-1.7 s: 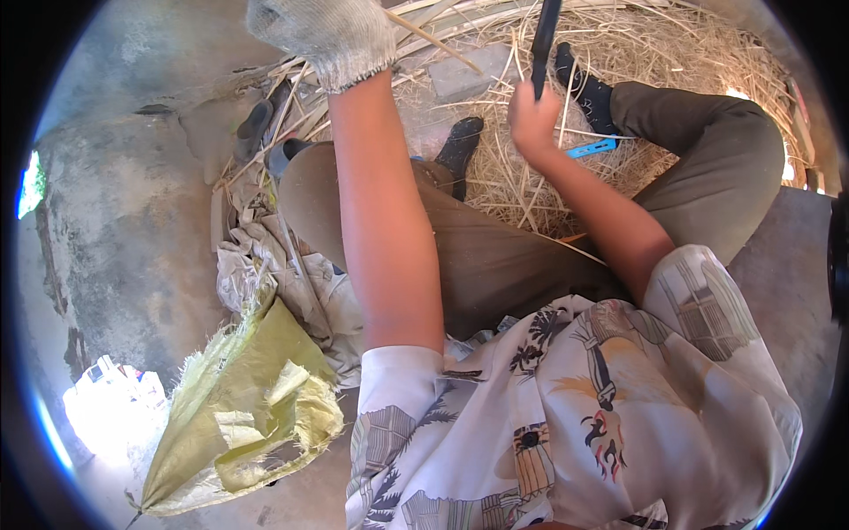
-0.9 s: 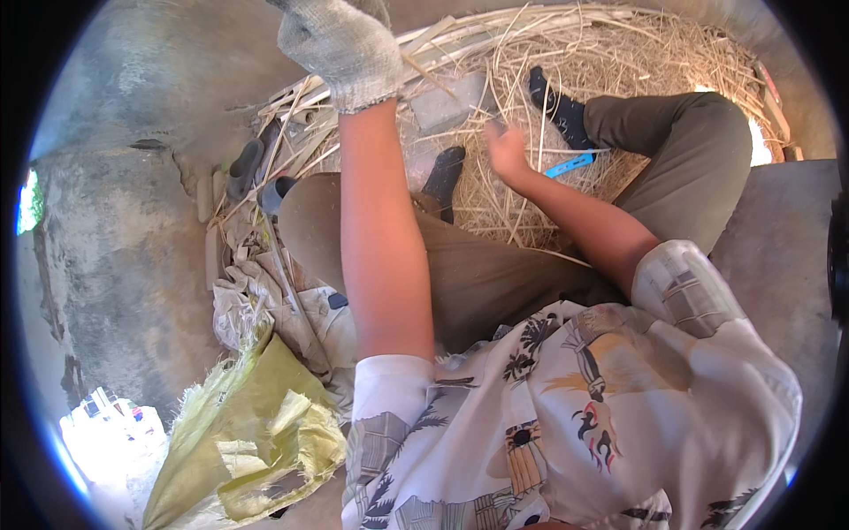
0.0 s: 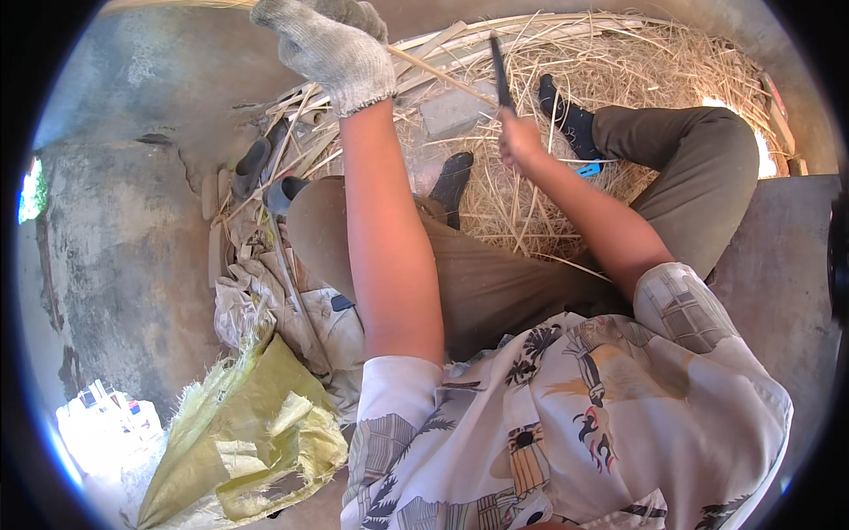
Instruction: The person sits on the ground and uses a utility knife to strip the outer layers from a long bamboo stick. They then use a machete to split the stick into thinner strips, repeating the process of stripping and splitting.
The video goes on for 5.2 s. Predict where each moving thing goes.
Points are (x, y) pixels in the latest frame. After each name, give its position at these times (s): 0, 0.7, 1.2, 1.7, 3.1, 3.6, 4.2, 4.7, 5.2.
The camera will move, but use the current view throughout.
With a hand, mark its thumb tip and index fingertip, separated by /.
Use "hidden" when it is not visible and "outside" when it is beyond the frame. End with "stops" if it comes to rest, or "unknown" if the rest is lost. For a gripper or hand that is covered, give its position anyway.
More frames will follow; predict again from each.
long bamboo strip: (249, 4) (389, 62) (345, 81) (180, 73) (208, 62) (209, 71) (194, 186) (210, 52) (213, 46)
black machete: (503, 82) (469, 135) (462, 107) (479, 74) (472, 118) (485, 113) (463, 129) (506, 123) (503, 123)
left hand: (236, 37)/(329, 14) outside/(315, 8) (195, 43)/(260, 41) (170, 93)/(241, 63) (205, 73)/(278, 58) (211, 82)/(276, 51) (87, 326)/(131, 251) (209, 61)/(236, 65) (222, 50)/(252, 31)
right hand: (502, 110)/(501, 131) (477, 145)/(486, 157) (461, 135)/(467, 144) (468, 110)/(470, 126) (483, 154)/(494, 167) (493, 142)/(502, 149) (467, 149)/(475, 156) (499, 153)/(498, 160) (495, 150)/(493, 158)

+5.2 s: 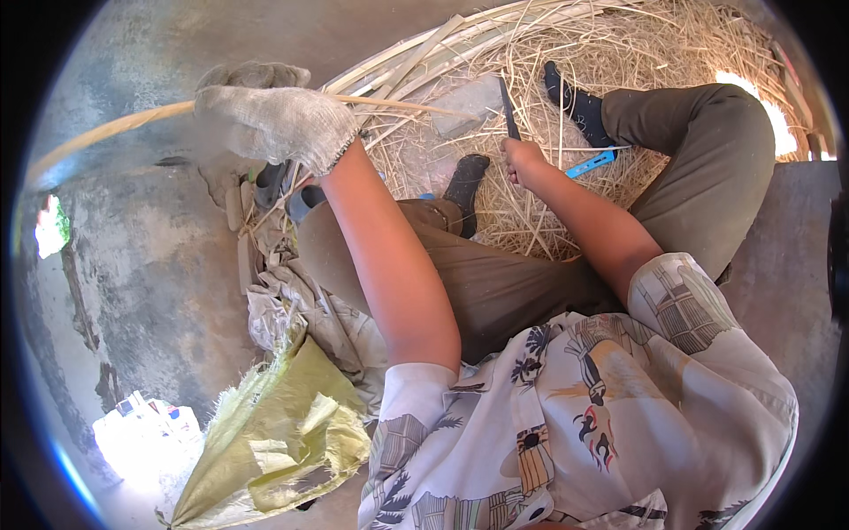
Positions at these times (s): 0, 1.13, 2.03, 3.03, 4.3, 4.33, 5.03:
long bamboo strip: (196, 105) (242, 75) (229, 91) (238, 104) (228, 120) (230, 116) (243, 110)
black machete: (509, 117) (465, 86) (527, 43) (467, 58) (521, 24) (518, 49) (465, 53)
left hand: (204, 110)/(232, 79) (228, 112)/(304, 89) (237, 122)/(305, 99) (245, 121)/(290, 96) (249, 113)/(295, 100) (247, 113)/(295, 100) (264, 103)/(306, 100)
right hand: (504, 145)/(503, 153) (477, 128)/(483, 142) (488, 103)/(492, 117) (478, 111)/(488, 118) (485, 81)/(487, 90) (483, 112)/(488, 120) (474, 109)/(484, 117)

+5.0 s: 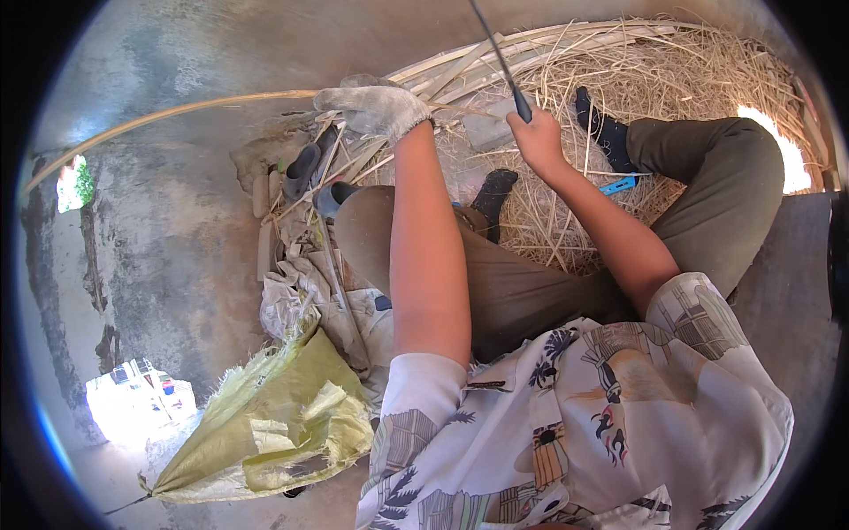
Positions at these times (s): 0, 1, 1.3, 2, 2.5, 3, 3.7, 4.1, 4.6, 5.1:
long bamboo strip: (295, 94) (302, 89) (305, 86) (304, 55) (331, 18) (329, 31) (277, 120) (309, 114) (352, 6) (386, 4)
black machete: (505, 69) (531, 153) (536, 152) (537, 151) (527, 139) (522, 134) (542, 144) stops
blue utility knife: (617, 187) (617, 187) (617, 187) (617, 187) (617, 187) (617, 187) (617, 187) (604, 110) outside outside
left hand: (319, 89)/(354, 94) (320, 87)/(353, 93) (323, 89)/(351, 93) (340, 57)/(372, 52) (373, 21)/(397, 31) (367, 31)/(390, 39) (230, 133)/(257, 104) (227, 162)/(252, 137) (290, 96)/(327, 49) (331, 60)/(377, 41)
right hand: (511, 123)/(518, 133) (533, 176)/(539, 186) (543, 178)/(548, 190) (543, 184)/(549, 194) (538, 169)/(542, 184) (545, 170)/(554, 168) (596, 196)/(599, 191) (567, 161)/(568, 151) outside outside

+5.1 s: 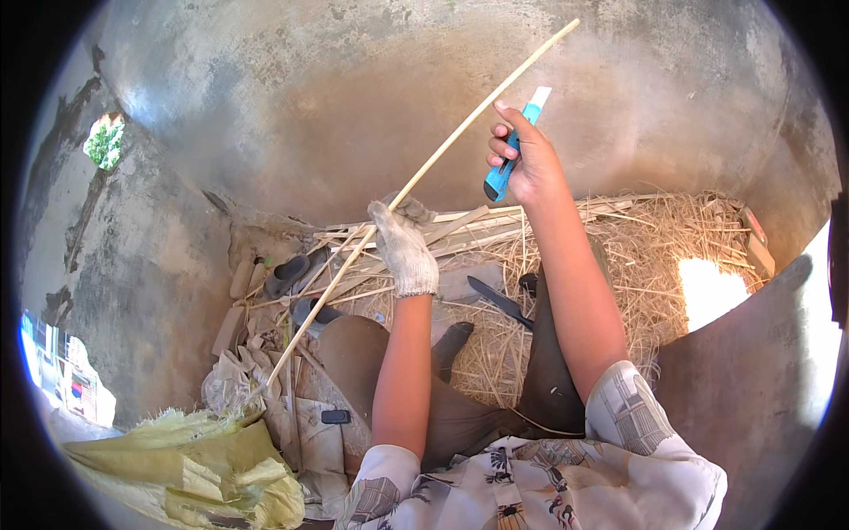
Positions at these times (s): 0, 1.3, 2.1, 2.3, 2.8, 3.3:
long bamboo strip: (418, 175) (424, 219) (438, 212) (452, 207) (445, 202) (488, 242)
blue utility knife: (516, 146) (466, 238) (506, 149) (482, 140) (467, 165) (557, 99)
left hand: (370, 203)/(403, 200) (425, 151)/(440, 161) (441, 174)/(459, 181) (456, 170)/(471, 180) (448, 181)/(455, 196) (497, 218)/(510, 233)
right hand: (503, 104)/(503, 114) (419, 250)/(418, 255) (513, 133)/(495, 143) (493, 140)/(492, 142) (475, 158)/(481, 163) (557, 114)/(557, 116)

